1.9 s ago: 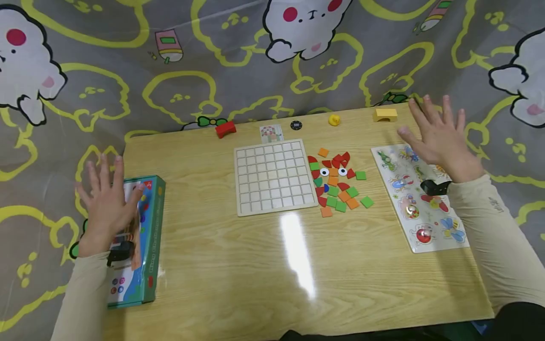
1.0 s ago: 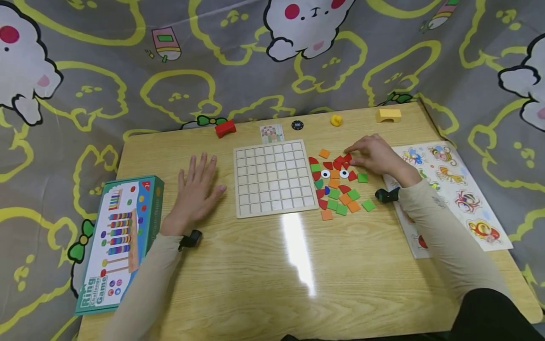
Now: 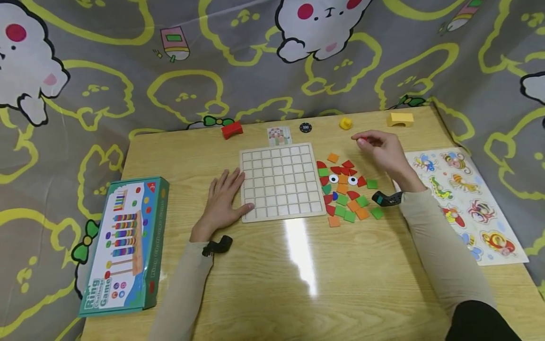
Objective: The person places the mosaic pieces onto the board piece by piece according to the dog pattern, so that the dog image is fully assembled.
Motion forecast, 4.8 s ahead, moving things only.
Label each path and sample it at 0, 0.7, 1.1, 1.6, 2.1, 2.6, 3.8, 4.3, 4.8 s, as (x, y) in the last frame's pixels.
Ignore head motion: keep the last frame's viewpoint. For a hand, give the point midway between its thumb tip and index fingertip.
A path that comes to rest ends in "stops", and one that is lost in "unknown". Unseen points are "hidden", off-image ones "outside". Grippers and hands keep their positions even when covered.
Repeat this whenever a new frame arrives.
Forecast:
red quarter-circle tile: (362, 140) (320, 142) (301, 144) (261, 151) (255, 154) stops
orange square tile: (333, 158) (333, 158) (333, 158) (333, 158) (333, 158) hidden (305, 140) (269, 152) (265, 154)
right hand: (363, 139) (326, 141) (305, 141) (270, 151) (263, 155) (289, 142) (309, 143) (277, 153) (274, 154)

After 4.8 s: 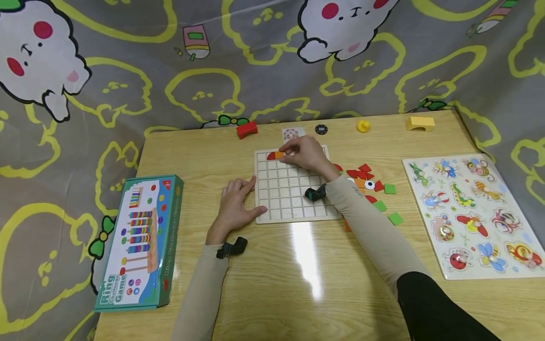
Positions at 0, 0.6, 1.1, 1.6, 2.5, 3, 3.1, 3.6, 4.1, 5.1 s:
red quarter-circle tile: (336, 168) (336, 168) (336, 168) (320, 162) (291, 151) stops
red quarter-circle tile: (364, 169) (364, 169) hidden hidden hidden hidden hidden (366, 166) (365, 156) (264, 165)
right hand: (289, 155) (289, 156) (344, 155) (344, 167) (300, 152) (300, 152) (306, 147) (374, 162) (367, 154) (272, 165)

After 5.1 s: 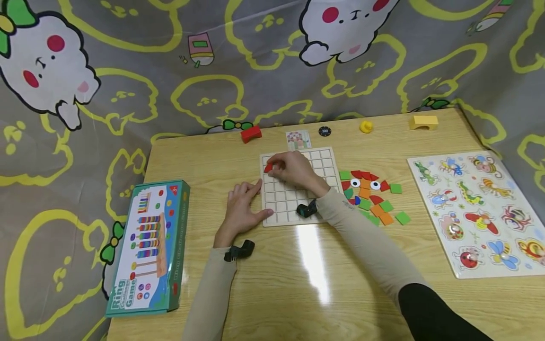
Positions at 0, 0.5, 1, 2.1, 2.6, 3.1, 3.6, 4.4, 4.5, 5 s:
green square tile: (345, 175) (345, 175) (345, 175) (274, 174) (268, 177) stops
red quarter-circle tile: (346, 184) (346, 184) (346, 184) (346, 184) (346, 184) (346, 184) (347, 183) (278, 179) (273, 181) (268, 186)
right hand: (277, 168) (276, 168) (341, 163) (282, 173) (278, 177) (336, 171) (355, 185) (286, 179) (281, 181) (277, 184)

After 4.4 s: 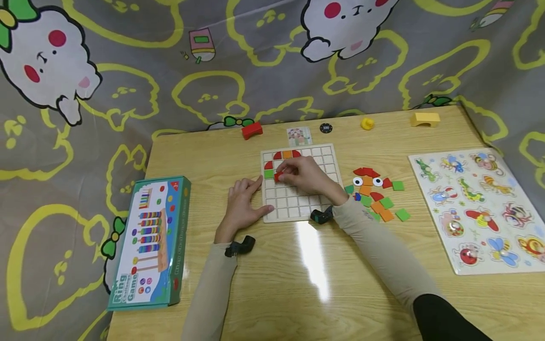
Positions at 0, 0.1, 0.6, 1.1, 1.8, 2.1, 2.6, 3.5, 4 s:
red quarter-circle tile: (278, 176) (273, 178) (269, 182) stops
white eye tile: (358, 181) (358, 181) (358, 181) (358, 181) (358, 178) (352, 172) (317, 160) (279, 164) (278, 164)
right hand: (287, 176) (282, 178) (278, 181) (350, 171) (362, 180) (356, 171) (325, 157) (286, 162) (285, 162)

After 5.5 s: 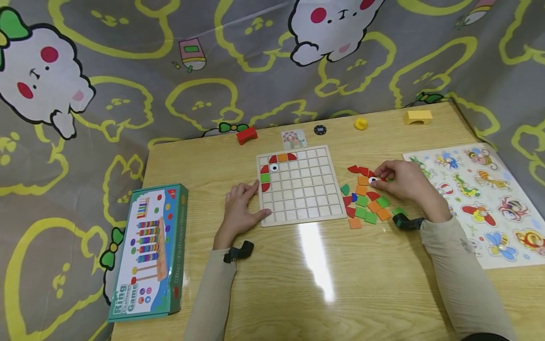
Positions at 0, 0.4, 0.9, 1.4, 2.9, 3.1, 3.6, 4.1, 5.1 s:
white eye tile: (373, 180) (371, 182) (367, 179) (325, 157) (292, 165) stops
right hand: (381, 180) (379, 183) (375, 178) (333, 154) (301, 165) (301, 163) (302, 164) (337, 155) (370, 175)

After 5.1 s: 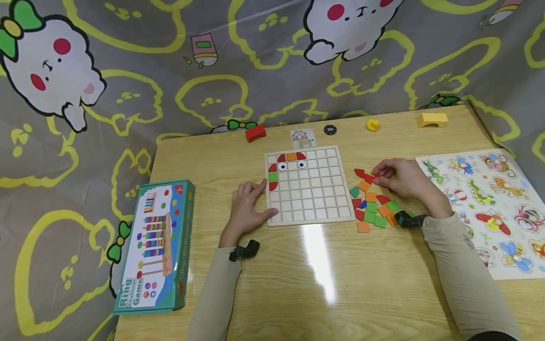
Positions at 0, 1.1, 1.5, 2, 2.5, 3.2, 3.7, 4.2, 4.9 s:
red triangle tile: (374, 179) (312, 164) (292, 165) stops
red quarter-circle tile: (359, 172) hidden hidden hidden hidden (360, 171) (355, 163) (337, 163) (302, 169)
right hand: (381, 178) (318, 161) (299, 165) (298, 167) (326, 158) (365, 172) (362, 162) (343, 162) (309, 170)

